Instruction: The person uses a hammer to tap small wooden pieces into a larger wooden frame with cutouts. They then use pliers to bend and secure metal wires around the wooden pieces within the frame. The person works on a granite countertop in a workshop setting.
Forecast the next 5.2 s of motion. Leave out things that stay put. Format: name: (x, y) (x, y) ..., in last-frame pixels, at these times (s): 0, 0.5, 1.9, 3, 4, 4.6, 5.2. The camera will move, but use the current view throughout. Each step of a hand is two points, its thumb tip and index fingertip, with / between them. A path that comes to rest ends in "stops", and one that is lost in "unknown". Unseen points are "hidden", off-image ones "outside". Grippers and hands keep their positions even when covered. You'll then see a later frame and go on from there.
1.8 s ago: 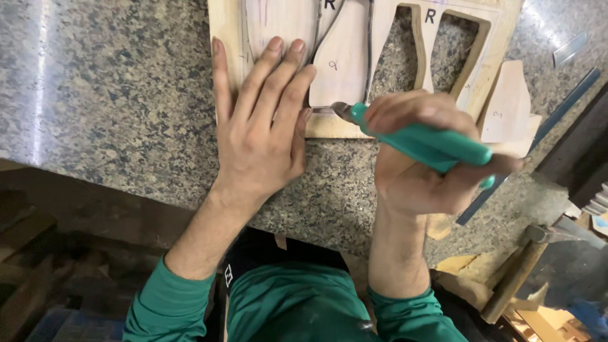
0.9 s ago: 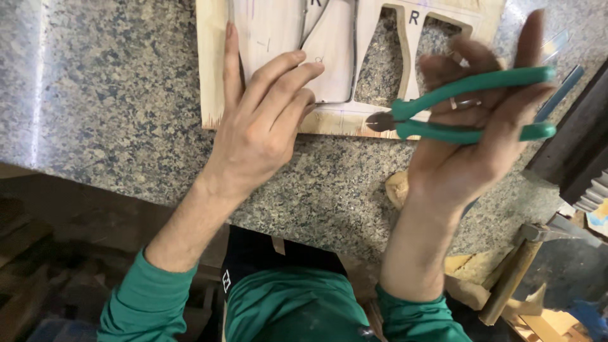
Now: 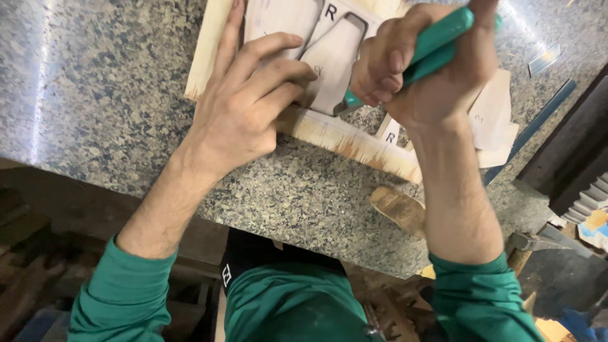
green-handled pliers: (418, 55) (411, 47) (458, 100) (463, 157) (449, 59) (421, 51) (434, 30)
plywood frame with cutouts: (337, 66) (338, 69) (332, 83) (326, 29) (285, 71) (338, 96) (339, 84)
left hand: (297, 100)/(297, 98) (302, 117)/(301, 109) (287, 102)/(293, 103) (312, 171)/(302, 144) (268, 56)/(291, 6) (267, 80)/(290, 42) (269, 74)/(292, 35)
right hand: (502, 5)/(408, 77) outside/(401, 69) (548, 70)/(476, 39) (471, 126)/(559, 102) (526, 67)/(569, 63) (497, 67)/(482, 54) (539, 53)/(472, 28)

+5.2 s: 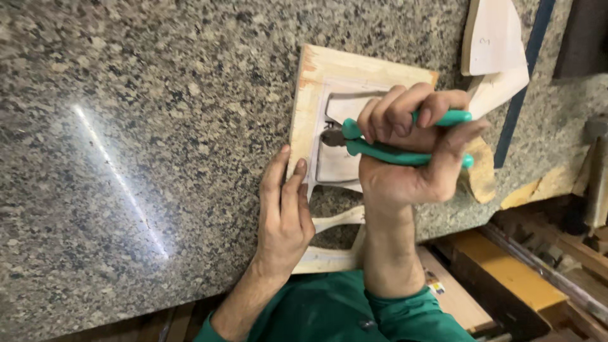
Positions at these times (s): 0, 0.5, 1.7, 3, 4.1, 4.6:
green-handled pliers: (394, 143) (396, 150) (479, 190) (485, 224) (407, 202) (407, 202)
plywood frame with cutouts: (350, 166) (351, 172) (352, 171) (286, 176) (285, 164) (285, 161)
worn wooden tapping block: (480, 171) (480, 171) (480, 171) (480, 171) (386, 172) (457, 176)
left hand: (300, 186)/(300, 160) (299, 192)/(303, 165) (304, 190)/(301, 164) (327, 162)/(348, 144) (305, 137)/(313, 104) (303, 143)/(311, 110)
right hand: (487, 129)/(423, 129) (480, 131)/(434, 116) (587, 200)/(588, 147) (556, 205)/(534, 168) (408, 216)/(437, 208) (415, 231)/(433, 222)

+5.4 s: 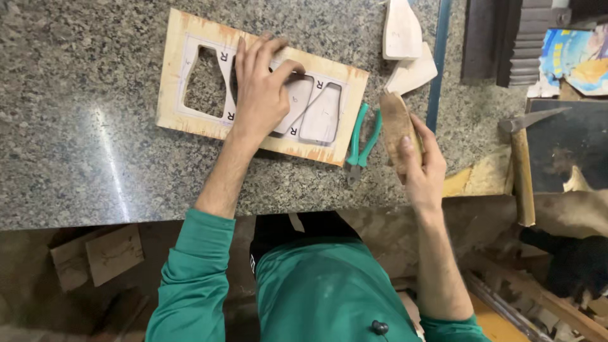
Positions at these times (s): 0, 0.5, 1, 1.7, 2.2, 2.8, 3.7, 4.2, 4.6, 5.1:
green-handled pliers: (362, 143) (362, 143) (369, 134) (368, 63) (352, 61) (352, 68) (389, 93) (411, 139) (405, 141) (399, 128)
plywood frame with cutouts: (261, 90) (257, 95) (257, 103) (264, 89) (257, 87) (259, 90) (260, 93) stops
worn wooden tapping block: (399, 131) (410, 127) (416, 118) stops
left hand: (279, 78)/(295, 72) (285, 85)/(293, 77) (280, 83)/(280, 58) (282, 79)/(292, 68) (281, 81)/(295, 66) (283, 82)/(295, 70) (280, 77)/(292, 67) (276, 95)/(262, 68) (275, 90)/(263, 73) (275, 100)/(266, 85)
right hand: (405, 138)/(413, 116) (414, 140)/(427, 128) (359, 143)/(386, 108) (409, 46)/(437, 28) (396, 49)/(415, 28) (420, 52)/(400, 24) (452, 84)/(454, 48) (451, 129)/(430, 108) (406, 124)/(431, 110) (431, 103)/(424, 79)

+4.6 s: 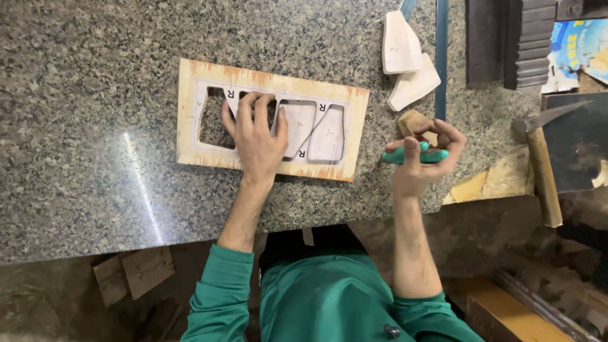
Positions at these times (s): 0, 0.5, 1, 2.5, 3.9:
green-handled pliers: (414, 155) (404, 142) (343, 84) (339, 77) (434, 126)
plywood frame with cutouts: (272, 121) (272, 117) (299, 143) (324, 91) (332, 100)
left hand: (284, 112)/(272, 98) (285, 121)/(275, 108) (286, 159)/(275, 132) (304, 138)/(289, 94) (305, 144)/(285, 100)
right hand: (414, 139)/(439, 122) (437, 118)/(430, 92) (418, 94)/(423, 63) (404, 107)/(359, 107) (471, 93)/(434, 73)

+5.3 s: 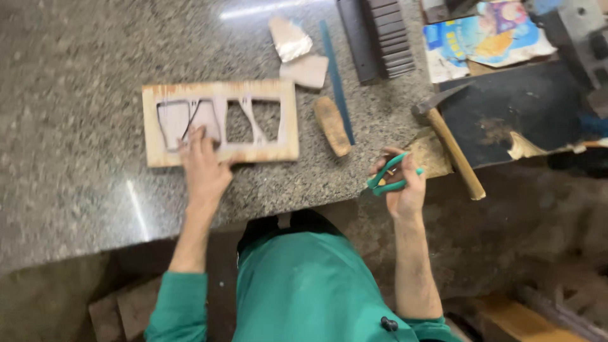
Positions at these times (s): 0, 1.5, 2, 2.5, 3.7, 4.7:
green-handled pliers: (391, 176) (310, 163) stops
plywood frame with cutouts: (221, 122) (218, 109) (220, 110) (228, 108) (227, 105) (224, 110)
worn wooden tapping block: (333, 125) (339, 119) (283, 115) (234, 124) (252, 132) (362, 106)
left hand: (235, 160)/(215, 140) (213, 162)/(176, 140) (215, 164)/(165, 137) (216, 165)/(168, 138) (217, 170)/(170, 136) (226, 147)/(218, 129)
right hand: (412, 156)/(388, 151) (332, 143)/(348, 116) (289, 154)/(292, 119) (250, 154)/(238, 130) (267, 159)/(256, 134) (365, 121)/(374, 101)

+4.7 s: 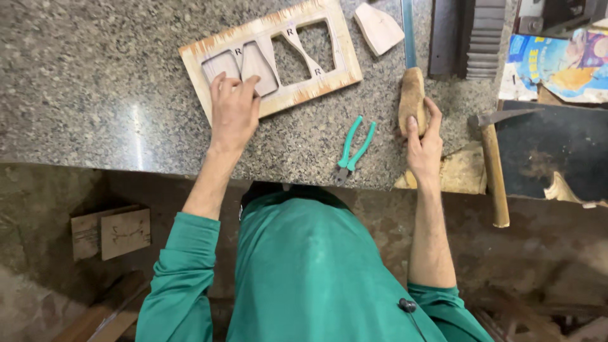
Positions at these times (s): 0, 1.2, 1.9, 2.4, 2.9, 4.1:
green-handled pliers: (353, 150) (348, 129) (266, 49) (268, 54) (282, 51) (376, 136)
plywood frame with cutouts: (271, 59) (270, 60) (262, 58) (266, 59) (269, 57) (290, 72)
worn wooden tapping block: (411, 100) (427, 100) stops
left hand: (260, 101)/(258, 78) (259, 122)/(243, 89) (255, 102)/(236, 81) (259, 100)/(238, 81) (259, 100)/(241, 81) (296, 133)/(289, 96)
right hand: (412, 117)/(427, 98) (340, 137)/(359, 100) (291, 41)/(287, 15) (304, 44)/(276, 35) (316, 29)/(284, 33) (373, 157)/(393, 138)

